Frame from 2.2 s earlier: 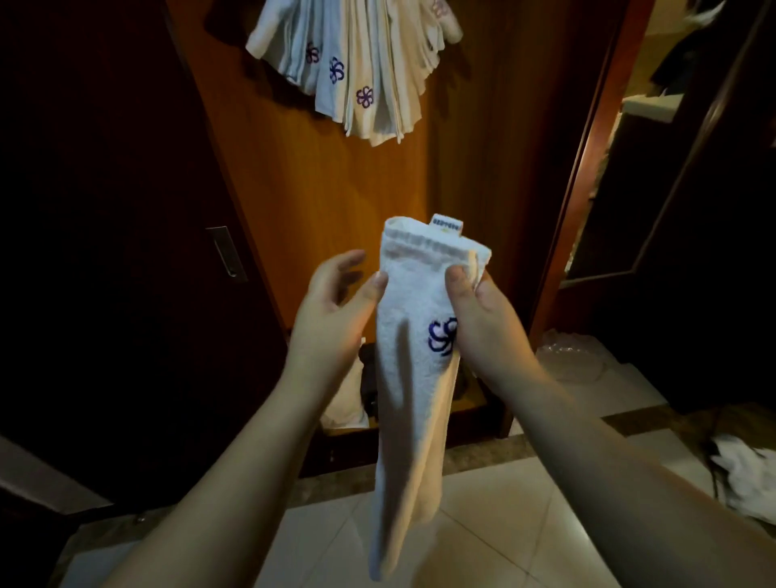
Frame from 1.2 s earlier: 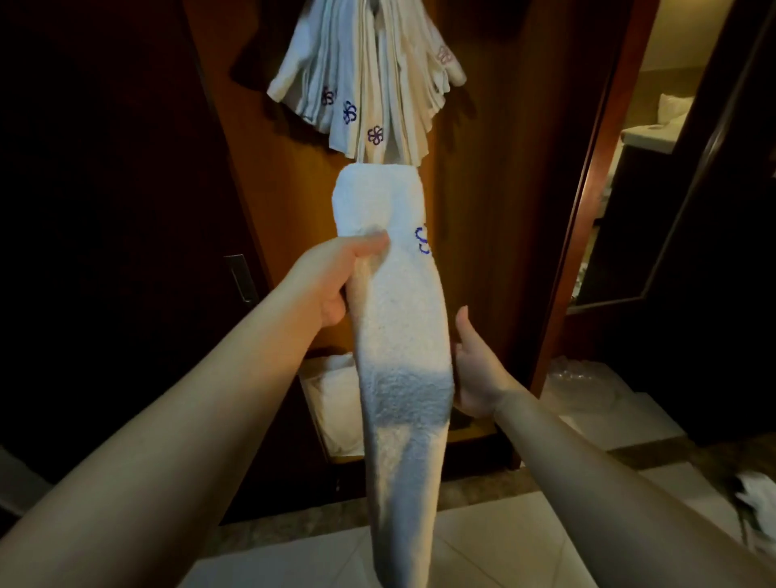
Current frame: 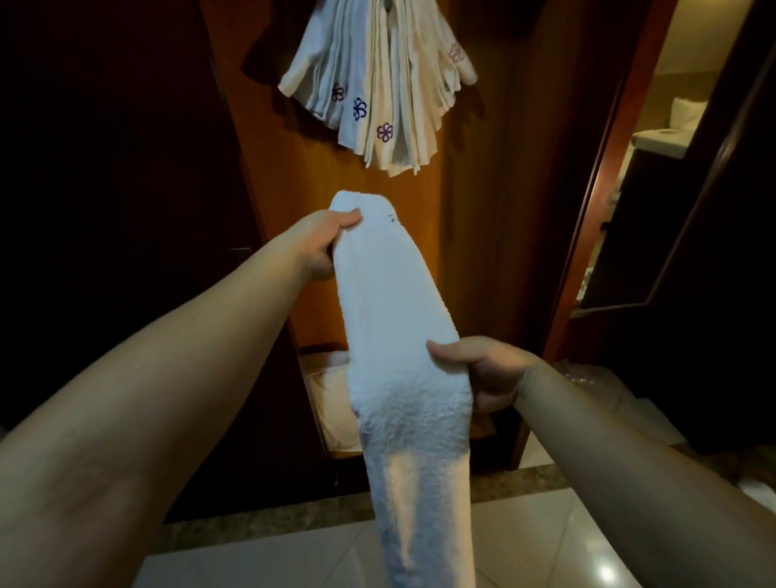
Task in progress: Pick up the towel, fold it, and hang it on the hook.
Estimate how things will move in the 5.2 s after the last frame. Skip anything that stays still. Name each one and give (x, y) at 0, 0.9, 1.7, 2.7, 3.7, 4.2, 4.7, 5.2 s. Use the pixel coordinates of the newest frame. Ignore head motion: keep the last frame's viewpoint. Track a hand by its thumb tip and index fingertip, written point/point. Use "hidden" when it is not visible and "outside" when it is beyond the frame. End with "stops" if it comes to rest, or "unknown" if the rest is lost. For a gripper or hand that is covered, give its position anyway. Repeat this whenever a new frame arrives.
white towel with blue flower: (409, 382) (430, 238) (426, 169) (447, 175) (434, 187) (383, 93) (416, 36) (407, 14)
left hand: (368, 219)/(358, 231) (373, 252)/(373, 248) (413, 267)/(392, 215) (321, 299)/(318, 278) (349, 358)/(345, 335) unknown
right hand: (428, 355)/(391, 370) (438, 196)/(439, 206) (423, 130)/(432, 142) (534, 112)/(538, 115) (484, 124)/(497, 132) (399, 33)/(406, 54) outside/(481, 38) outside/(510, 20)

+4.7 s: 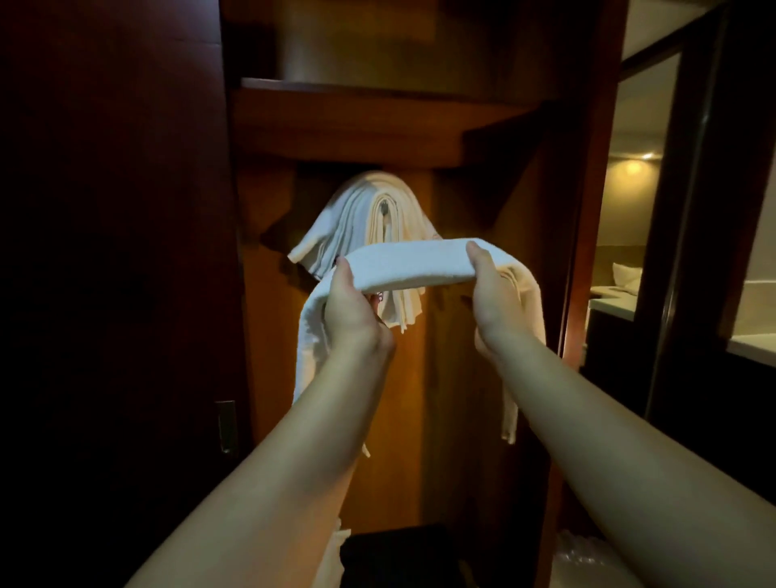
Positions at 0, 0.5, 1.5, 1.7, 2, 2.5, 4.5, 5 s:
white towel with blue flower: (410, 262) (399, 232) (382, 169) (375, 171) (372, 172) (366, 174) hidden (376, 172)
left hand: (351, 255)/(362, 266) (327, 220)/(334, 233) (328, 148)/(344, 169) (319, 151)/(333, 173) (320, 151)/(331, 169) (316, 173)/(312, 179) unknown
right hand: (469, 243)/(459, 265) (481, 221)/(478, 241) (428, 154)/(440, 169) (415, 154)/(418, 167) (416, 156)/(416, 172) (412, 170)/(407, 175) unknown

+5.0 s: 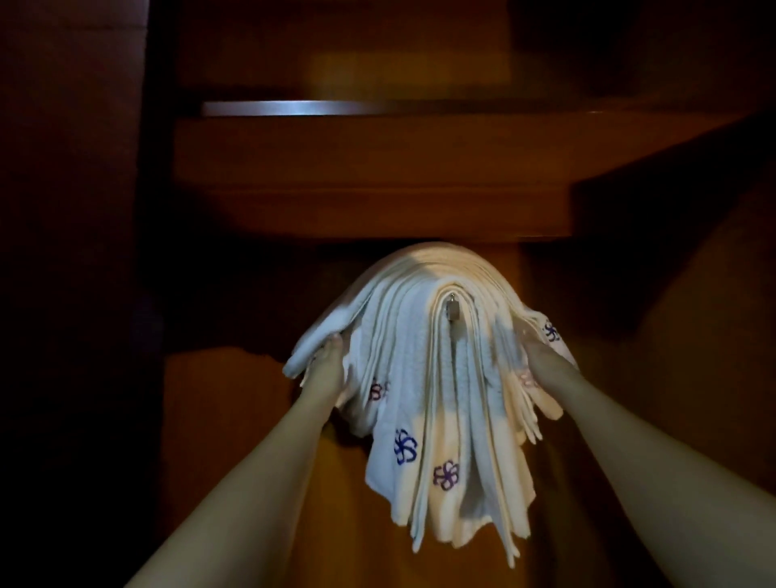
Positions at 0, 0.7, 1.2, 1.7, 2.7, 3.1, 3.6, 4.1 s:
white towel with blue flower: (434, 250) (542, 344) stops
left hand: (335, 331)/(345, 344) outside unknown
right hand: (526, 324)/(524, 338) outside unknown

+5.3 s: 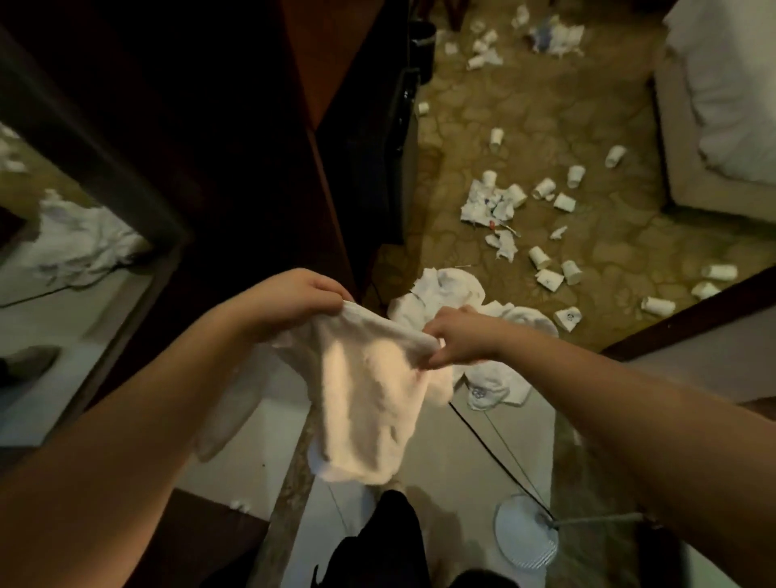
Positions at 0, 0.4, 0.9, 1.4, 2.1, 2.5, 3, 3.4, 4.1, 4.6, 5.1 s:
white towel with red flower: (361, 388) (338, 455) outside outside hidden hidden hidden hidden hidden hidden hidden
left hand: (345, 308)/(359, 313) (177, 479)/(209, 490) unknown
right hand: (415, 365)/(420, 353) (478, 432)/(486, 417) outside unknown

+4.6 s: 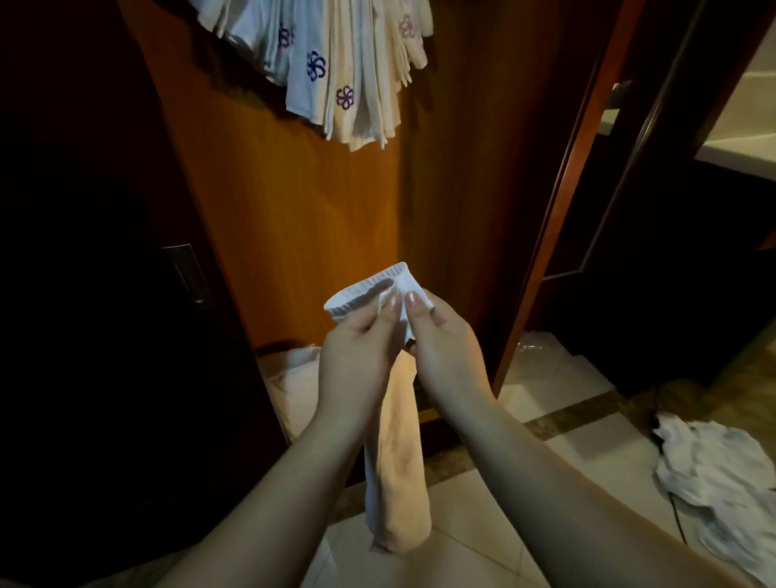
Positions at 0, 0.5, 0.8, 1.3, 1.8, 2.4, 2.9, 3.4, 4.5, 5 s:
white towel with red flower: (395, 418) (381, 401) (396, 369) (430, 386) (422, 381) (406, 353) (384, 385) (407, 408) (405, 382) (423, 404)
left hand: (396, 293)/(413, 291) (379, 282)/(422, 283) (364, 307)/(360, 277) (315, 264)/(320, 207) (343, 265)/(330, 266) (333, 197)/(357, 202) (344, 248)/(372, 272) (350, 310)/(369, 333) (431, 433)/(428, 395) (401, 327)/(386, 286)
right hand: (410, 288)/(388, 291) (418, 282)/(395, 286) (448, 222)/(426, 236) (498, 206)/(478, 226) (512, 214)/(493, 255) (538, 139)/(480, 166) (481, 285)/(446, 283) (469, 319)/(455, 323) (386, 378)/(377, 376) (429, 280)/(403, 287)

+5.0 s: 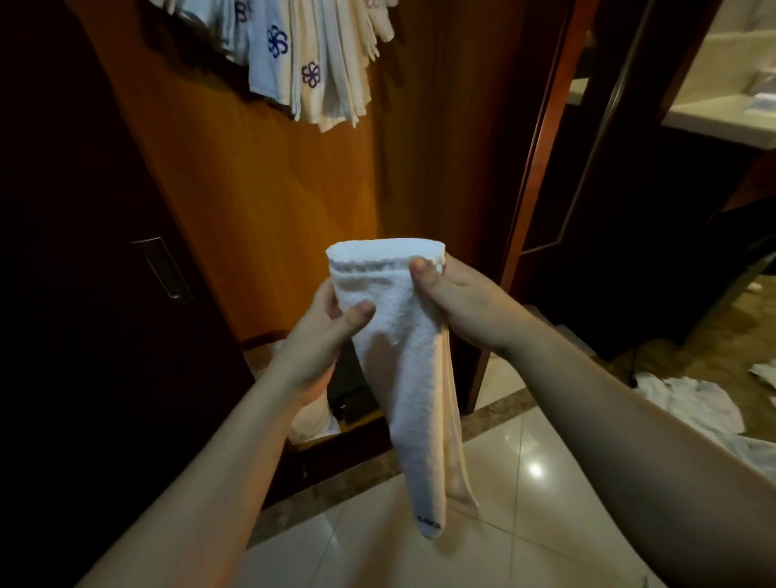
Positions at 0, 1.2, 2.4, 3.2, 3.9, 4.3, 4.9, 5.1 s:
white towel with red flower: (410, 376) (394, 299) (392, 332) (431, 254) (456, 142) (426, 44) outside outside
left hand: (383, 301)/(366, 263) (377, 155)/(363, 161) (342, 134)/(328, 145) (366, 249)/(389, 275) (396, 355)/(400, 339) (324, 203)/(374, 227) outside/(373, 18) outside
right hand: (408, 253)/(383, 262) (417, 326)/(437, 301) (420, 369)/(396, 362) (452, 232)/(426, 237) (472, 112)/(466, 117) (411, 47)/(421, 74) outside outside/(389, 3)

